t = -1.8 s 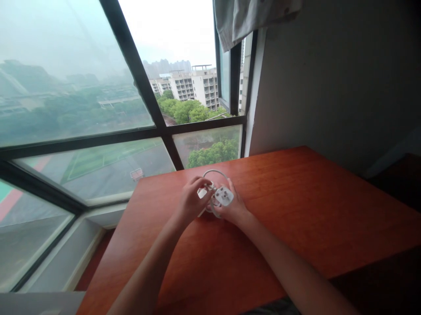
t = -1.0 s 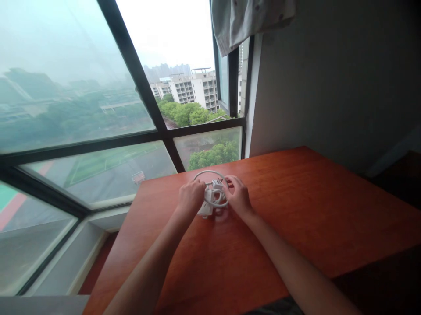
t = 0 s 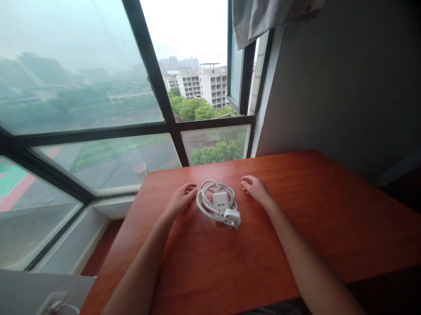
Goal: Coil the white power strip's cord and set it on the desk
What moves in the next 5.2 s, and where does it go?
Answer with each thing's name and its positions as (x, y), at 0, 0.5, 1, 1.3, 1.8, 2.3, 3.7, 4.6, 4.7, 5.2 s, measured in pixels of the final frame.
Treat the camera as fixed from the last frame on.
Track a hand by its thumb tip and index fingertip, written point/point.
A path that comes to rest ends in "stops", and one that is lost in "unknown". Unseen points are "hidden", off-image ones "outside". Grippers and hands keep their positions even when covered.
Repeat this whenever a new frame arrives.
white power strip with cord: (218, 203) (218, 203) (218, 203) (216, 207) (213, 204) (208, 203) (213, 198) (207, 197) (207, 198) (209, 193)
left hand: (199, 189)/(198, 187) (202, 193)/(201, 194) (203, 196)/(201, 200) (204, 201)/(200, 201) (201, 196)/(201, 183) (199, 200)/(198, 186) (212, 196)/(209, 188) (203, 193)/(201, 185) (203, 193)/(201, 187) (205, 190)/(204, 189)
right hand: (242, 182)/(240, 180) (237, 188)/(235, 190) (228, 194)/(228, 196) (226, 196)/(227, 194) (225, 193)/(222, 186) (218, 197)/(210, 192) (210, 211)/(215, 210) (202, 234)/(189, 229) (201, 227)/(191, 221) (204, 215)/(201, 211)

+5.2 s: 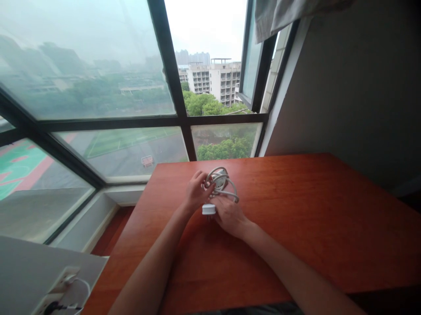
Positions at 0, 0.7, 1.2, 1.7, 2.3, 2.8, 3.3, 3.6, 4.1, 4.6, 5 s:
white power strip with cord: (218, 187) (219, 190) (224, 191) (226, 195) (218, 187) (222, 189) (227, 192) (229, 192) (226, 191) stops
left hand: (213, 185)/(212, 183) (213, 184)/(211, 173) (220, 188)/(226, 181) (221, 190)/(229, 180) (207, 182)/(203, 167) (216, 184)/(217, 172) (221, 190)/(232, 179) (222, 193)/(233, 181) (219, 192)/(227, 180) (223, 196)/(236, 187) (227, 199)/(239, 190)
right hand: (210, 209)/(208, 205) (225, 185)/(224, 188) (222, 188)/(222, 191) (220, 189)/(221, 190) (227, 185)/(225, 184) (224, 185)/(223, 184) (224, 187)/(223, 181) (226, 186)/(224, 179) (237, 181)/(236, 180) (228, 190)/(230, 184) (240, 186)/(233, 180)

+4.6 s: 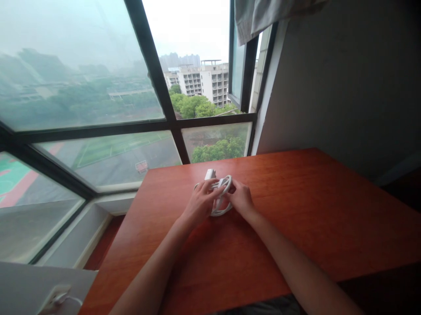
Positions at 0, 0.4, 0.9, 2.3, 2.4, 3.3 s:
white power strip with cord: (218, 192) (217, 191) (217, 191) (196, 187) stops
left hand: (216, 198)/(228, 188) (221, 201)/(232, 191) (221, 206)/(232, 200) (182, 179)/(177, 169) (197, 184)/(197, 175) (234, 214)/(238, 213)
right hand: (221, 192)/(223, 185) (232, 186)/(226, 181) (229, 191)/(224, 182) (231, 186)/(232, 182) (231, 186)/(232, 182) (232, 191)/(229, 189)

